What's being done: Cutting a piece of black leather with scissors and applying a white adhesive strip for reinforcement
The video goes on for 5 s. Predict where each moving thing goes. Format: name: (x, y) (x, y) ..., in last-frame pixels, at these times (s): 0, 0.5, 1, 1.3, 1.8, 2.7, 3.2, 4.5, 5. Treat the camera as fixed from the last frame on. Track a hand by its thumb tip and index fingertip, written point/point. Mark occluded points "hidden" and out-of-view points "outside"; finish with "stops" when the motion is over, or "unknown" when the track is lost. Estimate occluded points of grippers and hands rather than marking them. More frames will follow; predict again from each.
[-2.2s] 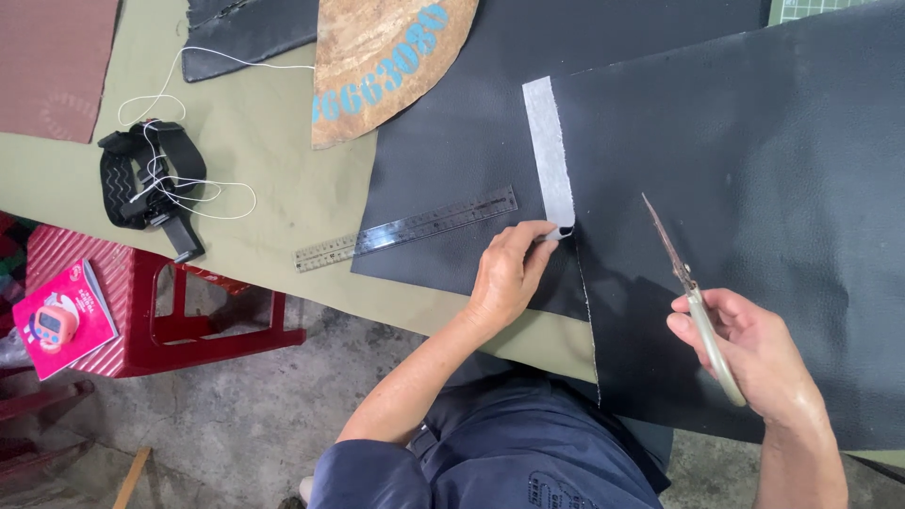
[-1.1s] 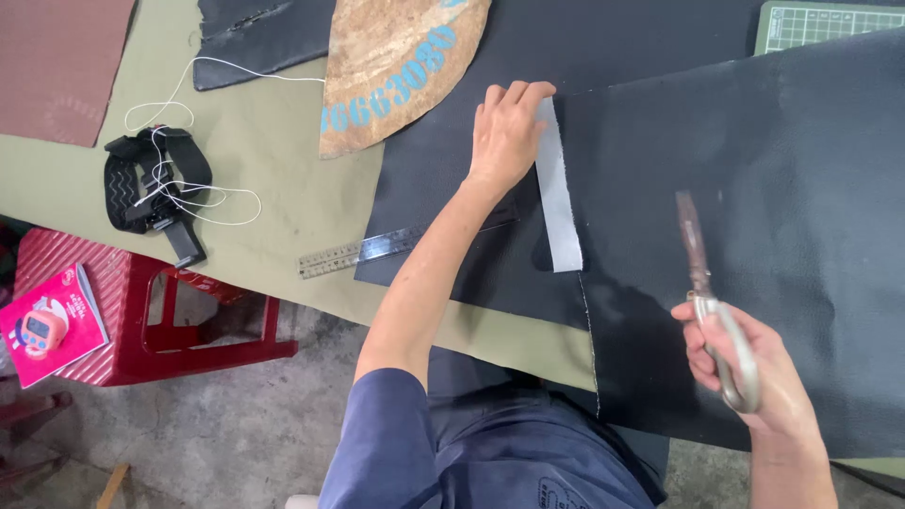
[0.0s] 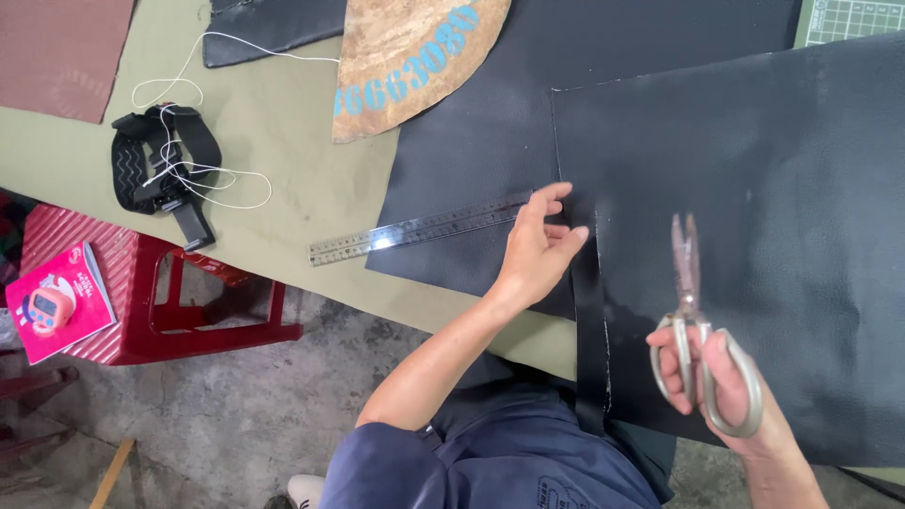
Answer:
metal scissors: (690, 320) (657, 314) (632, 284) (623, 273) (620, 260) (621, 255) (619, 250) (620, 240) (619, 236)
narrow black leather strip: (590, 304) (590, 289) (590, 276) (592, 267) (591, 256) (590, 241) stops
large black leather sheet with white backing: (756, 247) (756, 247) (745, 234) (740, 227) (738, 214) (737, 204) stops
left hand: (582, 231)/(568, 189) (579, 212)/(586, 184) (580, 216)/(580, 180) (587, 216)/(581, 169) (591, 217)/(582, 165) (587, 180)/(573, 128) (586, 178)/(571, 128) (583, 185)/(569, 130) (578, 156)/(556, 108)
right hand: (718, 335)/(651, 342) (686, 315)/(632, 357) (647, 276)/(613, 321) (635, 268)/(606, 310) (615, 262)/(607, 301) (630, 256)/(605, 294) (612, 248)/(615, 293) (617, 242)/(604, 284) (615, 238)/(600, 277)

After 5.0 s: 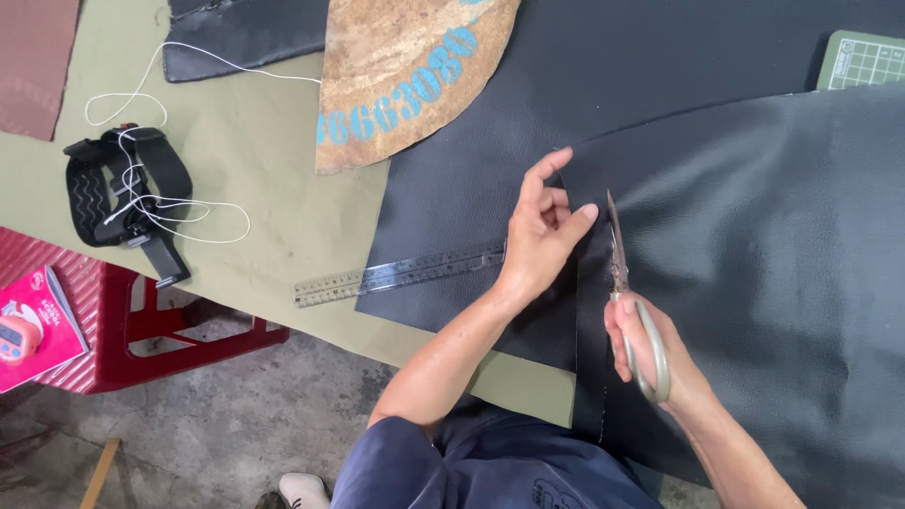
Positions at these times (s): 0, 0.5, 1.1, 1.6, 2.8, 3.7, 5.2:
metal scissors: (624, 290) (625, 285) (626, 282) (628, 279) (622, 276) (620, 263) (622, 251)
left hand: (585, 210)/(563, 156) (590, 215)/(570, 148) (593, 219)/(571, 151) (593, 220)/(576, 154) (590, 208)/(564, 145) (592, 212)/(567, 149) (584, 188)/(553, 129)
right hand: (619, 293)/(602, 330) (626, 296)/(601, 321) (628, 287)/(601, 314) (619, 275)/(614, 326) (629, 286)/(600, 306) (615, 272)/(595, 294) (619, 258)/(600, 291)

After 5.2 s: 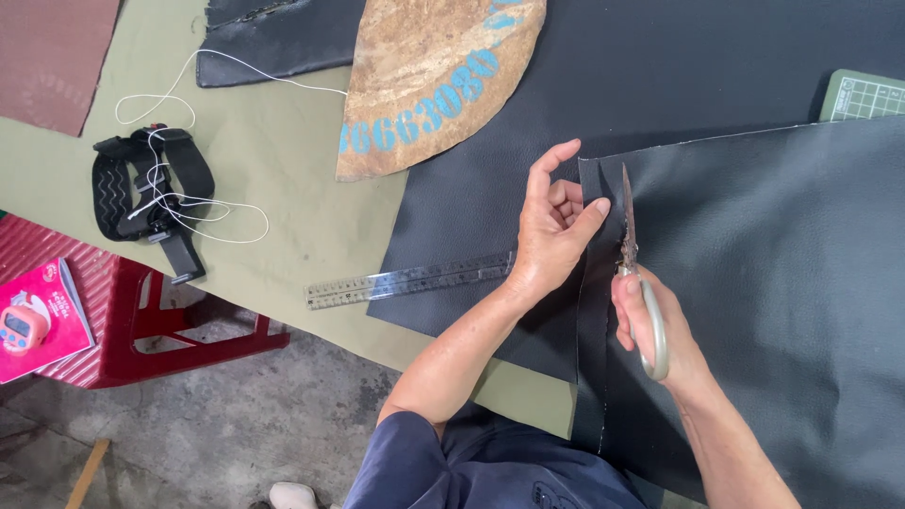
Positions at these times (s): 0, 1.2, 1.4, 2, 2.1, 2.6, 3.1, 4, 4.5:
metal scissors: (632, 266) (630, 252) (631, 251) (632, 244) (634, 243) (632, 238) (629, 232) (683, 223) (854, 373)
narrow black leather strip: (594, 304) (591, 304) (593, 303) (593, 303) (594, 303) (591, 305) (591, 303) (568, 285) (545, 323)
large black leather sheet with white backing: (766, 304) (764, 302) (765, 302) (767, 301) (767, 300) (766, 299) (766, 299) (774, 307) (797, 349)
left hand: (598, 203)/(570, 146) (599, 206)/(571, 149) (600, 207)/(573, 152) (602, 208)/(575, 151) (601, 208)/(575, 151) (600, 210)/(572, 154) (597, 207)/(567, 150) (549, 173)/(516, 131) (651, 189)/(653, 125)
right hand: (629, 272)/(609, 305) (625, 261)/(604, 283) (626, 255)/(607, 284) (624, 251)/(607, 278) (623, 245)/(613, 283) (623, 246)/(608, 274) (616, 238)/(616, 274) (672, 236)/(650, 255) (810, 385)/(802, 378)

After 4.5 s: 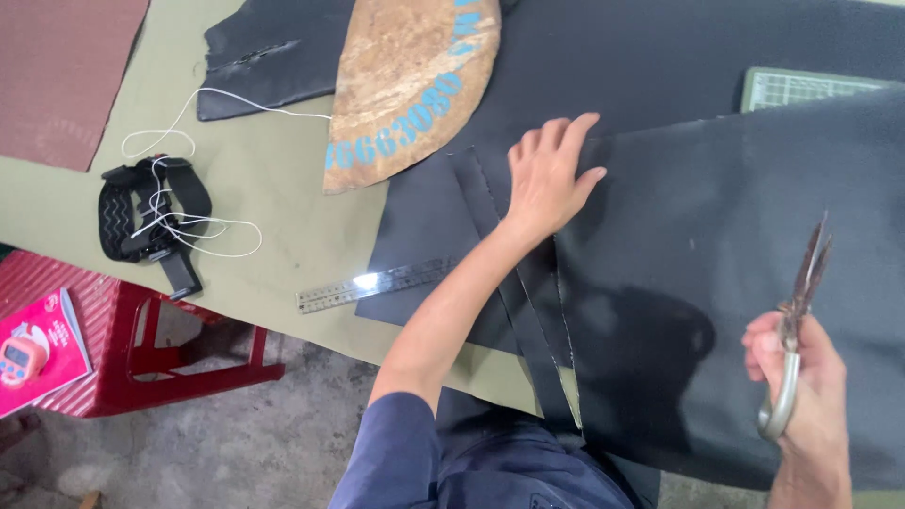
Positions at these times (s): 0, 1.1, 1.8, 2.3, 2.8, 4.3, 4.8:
metal scissors: (793, 318) (895, 476) (878, 355) (860, 285) (857, 278) (854, 293) (854, 293)
narrow black leather strip: (516, 300) (516, 300) (516, 300) (516, 300) (527, 303) (623, 200) (675, 174)
large black leather sheet with white backing: (735, 297) (795, 374) (825, 109) (669, 34) (630, 61) stops
left hand: (600, 176)/(591, 118) (747, 341)/(751, 277) (756, 3)/(738, 2) (648, 108)/(675, 75) (508, 194)/(494, 149) (405, 113)/(383, 86) (417, 115)/(404, 82)
right hand: (757, 334)/(752, 332) (900, 432)/(904, 451) (836, 357)/(868, 373) (844, 307)/(894, 297) (843, 311)/(904, 302) unknown

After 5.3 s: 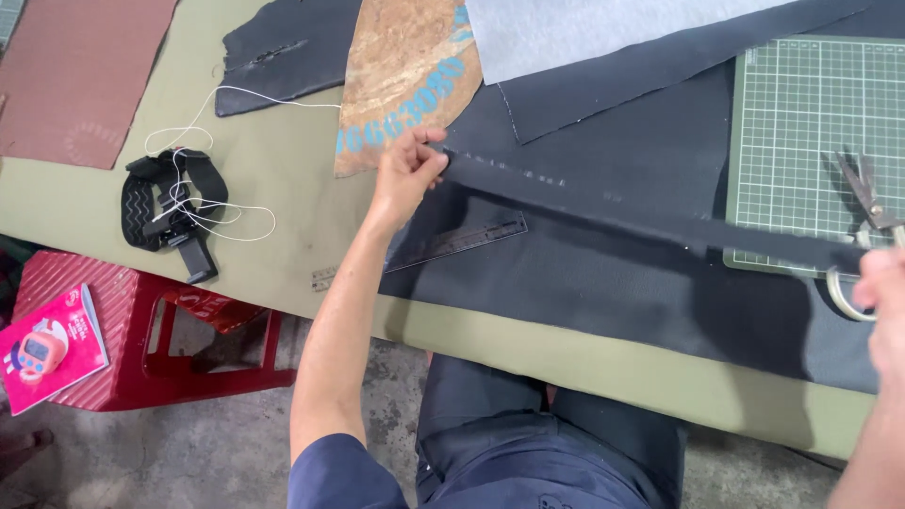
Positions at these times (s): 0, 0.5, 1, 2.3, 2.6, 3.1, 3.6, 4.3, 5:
narrow black leather strip: (651, 219) (616, 262) (608, 248) (639, 219) (647, 221) (647, 233) (637, 235) (635, 227) (620, 234)
wooden-handled skiving knife: outside outside outside outside outside outside (870, 165) stops
left hand: (441, 158)/(443, 139) (435, 182)/(440, 159) (455, 153)/(455, 127) (696, 330)/(709, 342) (706, 339)/(727, 349) (678, 376)/(691, 368) (670, 367)/(675, 353) (671, 349)/(701, 362) (672, 371)/(693, 375)
right hand: (880, 264)/(866, 286) (785, 311)/(801, 302) (776, 341)/(781, 355) outside outside outside outside outside outside

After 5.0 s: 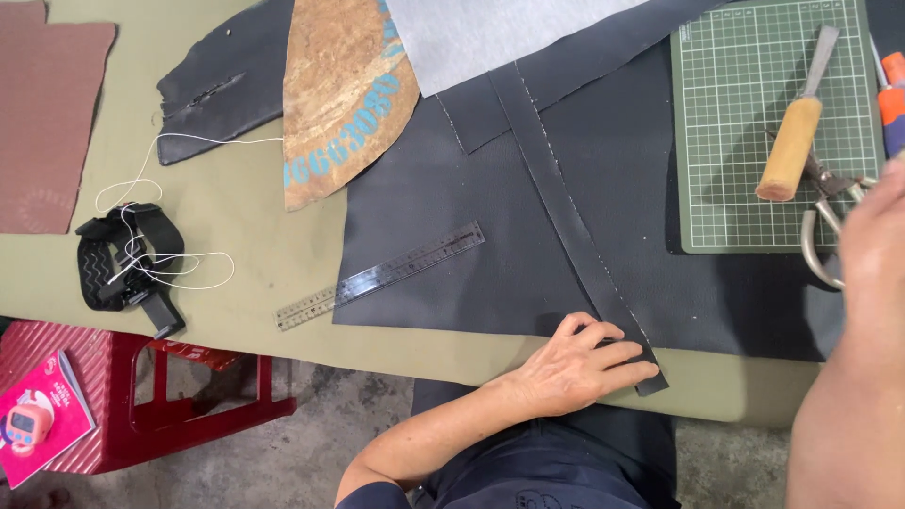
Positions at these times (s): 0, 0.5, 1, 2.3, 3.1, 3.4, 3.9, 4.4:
large black leather sheet with white backing: (523, 40) (523, 40) (523, 40) (523, 40) (523, 40) (577, 5) outside outside
wooden-handled skiving knife: (797, 127) (797, 127) (797, 127) (887, 100) (876, 97) stops
left hand: (631, 370)/(653, 371) (645, 495)/outside (707, 479)/(631, 460) (657, 374)/(642, 371) (441, 84)/(413, 60) (420, 14)/(368, 12) outside outside

